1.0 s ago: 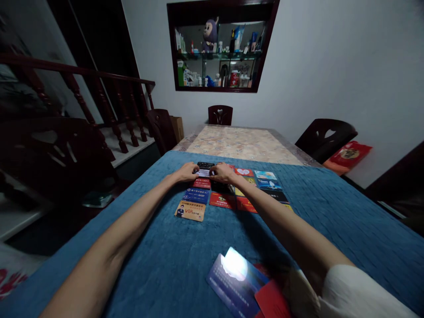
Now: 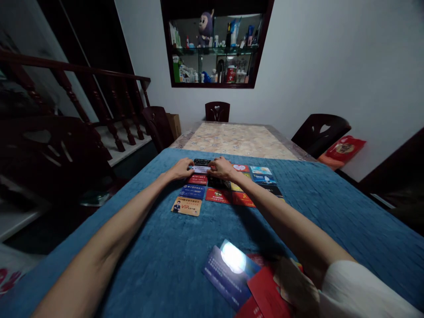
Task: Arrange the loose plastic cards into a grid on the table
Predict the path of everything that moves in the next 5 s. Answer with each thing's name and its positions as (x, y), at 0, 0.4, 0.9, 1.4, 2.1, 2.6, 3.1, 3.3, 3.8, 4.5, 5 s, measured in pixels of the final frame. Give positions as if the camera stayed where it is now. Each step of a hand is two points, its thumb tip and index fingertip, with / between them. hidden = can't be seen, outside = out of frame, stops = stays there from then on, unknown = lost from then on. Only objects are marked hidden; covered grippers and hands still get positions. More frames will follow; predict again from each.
dark red card with white text: hidden hidden (319, 259) (319, 259) (319, 259) (316, 258) (318, 253) (317, 245) (314, 241) (305, 233) (302, 230)
left hand: (193, 170)/(194, 169) (194, 168)/(196, 171) (218, 185)/(219, 188) (264, 222)/(269, 228) (315, 267)/(315, 267) (312, 270)/(313, 269) (318, 260)/(311, 267) (315, 248)/(307, 258) (312, 239)/(305, 247) (288, 234)/(304, 232) (285, 227)/(295, 230)
right hand: (208, 172)/(209, 168) (222, 170)/(219, 171) (246, 180)/(242, 183) (284, 208)/(279, 210) (335, 245)/(328, 247) (341, 266)/(329, 265) (339, 256)/(326, 262) (350, 245)/(328, 249) (342, 258)/(328, 253) (333, 253)/(320, 245) (323, 247)/(311, 227)

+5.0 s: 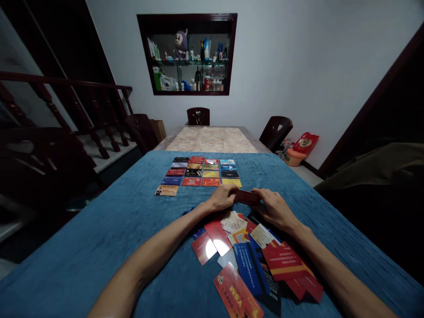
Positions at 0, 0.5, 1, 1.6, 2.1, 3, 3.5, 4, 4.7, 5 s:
dark red card with white text: (247, 198) (244, 194) (241, 194) (225, 193) (197, 184) (173, 170) stops
left hand: (233, 195)/(240, 196) (232, 191)/(238, 189) (227, 195)/(234, 185) (212, 199)/(221, 182) (187, 190)/(195, 175) (166, 175)/(172, 170) (167, 176)/(172, 173) (169, 177)/(172, 175) stops
right hand: (255, 204)/(250, 194) (254, 200)/(250, 190) (251, 200)/(246, 189) (234, 200)/(232, 188) (208, 192)/(205, 180) (182, 176)/(183, 167) (180, 177)/(182, 170) (181, 176)/(183, 172) stops

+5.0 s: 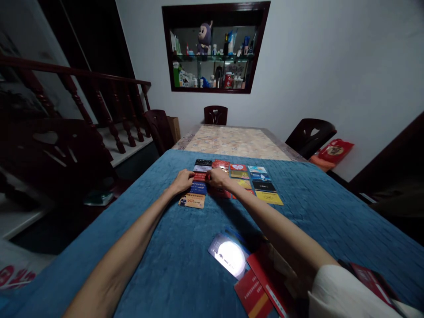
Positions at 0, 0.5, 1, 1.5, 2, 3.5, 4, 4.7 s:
navy blue card with white text: (229, 255) (229, 255) (229, 255) (229, 255) (227, 250) (216, 220) (217, 219) (224, 212)
left hand: (193, 178)/(197, 179) (193, 178)/(197, 178) (191, 176)/(195, 174) (207, 192)/(211, 193) (220, 255)/(228, 237) (210, 222)/(208, 230) (207, 219)/(211, 221) unknown
right hand: (207, 180)/(207, 179) (208, 180)/(207, 178) (215, 182)/(212, 178) (230, 197)/(226, 193) (235, 237)/(229, 229) (233, 233)/(223, 226) (236, 230)/(223, 219) (234, 224)/(228, 221)

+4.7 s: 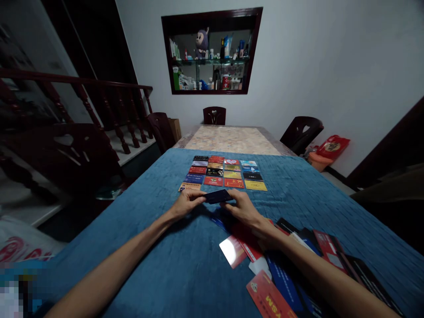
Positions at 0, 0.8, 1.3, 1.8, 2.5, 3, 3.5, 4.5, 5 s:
navy blue card with white text: (216, 196) (214, 200) (211, 203) (210, 199) (209, 193) (198, 179) (192, 175) (193, 178) (193, 178)
right hand: (222, 203)/(218, 201) (222, 195)/(219, 196) (221, 202)/(216, 196) (221, 203)/(217, 191) (220, 200)/(217, 185) (208, 188)/(207, 175) (199, 182)/(201, 174) (199, 183)/(201, 177) (199, 183)/(200, 178)

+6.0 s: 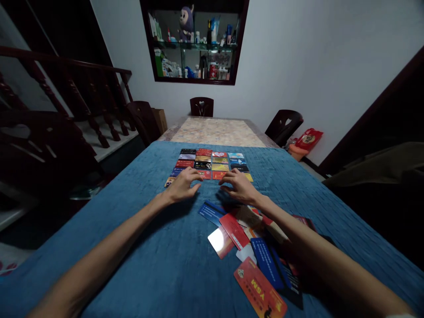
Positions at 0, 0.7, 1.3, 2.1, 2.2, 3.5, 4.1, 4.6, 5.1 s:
red card with yellow logo: (235, 231) (235, 231) (216, 219) (215, 210) (215, 206) (213, 201) (211, 201) (211, 199) (204, 180)
left hand: (199, 184)/(204, 183) (225, 229)/(237, 227) (207, 224)/(217, 218) (207, 211)/(209, 214) (206, 208)/(209, 211) (203, 210)/(210, 196) (205, 209)/(209, 194) (203, 207)/(209, 191) (196, 187)/(201, 176)
right hand: (221, 187)/(218, 186) (227, 197)/(225, 200) (223, 224)/(223, 219) (225, 213)/(218, 214) (225, 210)/(218, 212) (223, 205)/(215, 196) (222, 208)/(213, 192) (219, 206)/(216, 192) (213, 189)/(212, 177)

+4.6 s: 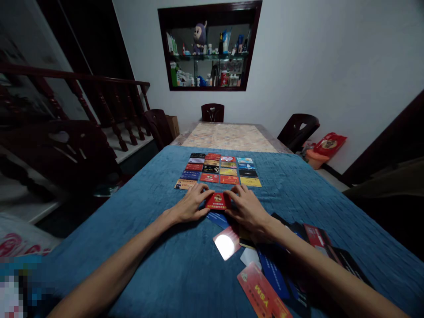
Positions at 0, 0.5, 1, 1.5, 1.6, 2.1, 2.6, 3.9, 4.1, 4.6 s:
red card with yellow logo: (217, 201) (211, 182) (210, 177) stops
pile of assorted plastic cards: (282, 259) (282, 259) (282, 259) (282, 259) (282, 259) (282, 259) (282, 259) (283, 249) (280, 247) (271, 249)
left hand: (209, 209)/(216, 194) (204, 189)/(209, 178) (203, 181)/(207, 176) (202, 181)/(205, 178) (202, 181)/(206, 178) (203, 180)/(206, 179) (205, 178)/(207, 177) outside/(375, 304) outside/(361, 302) (280, 260)/(293, 243)
right hand: (226, 209)/(223, 195) (220, 192)/(219, 180) (217, 183)/(217, 176) (216, 183)/(217, 179) (216, 183)/(217, 180) (215, 183)/(216, 180) (219, 180)/(218, 176) (278, 196)/(272, 195) (273, 197)/(268, 196) (261, 203)/(257, 201)

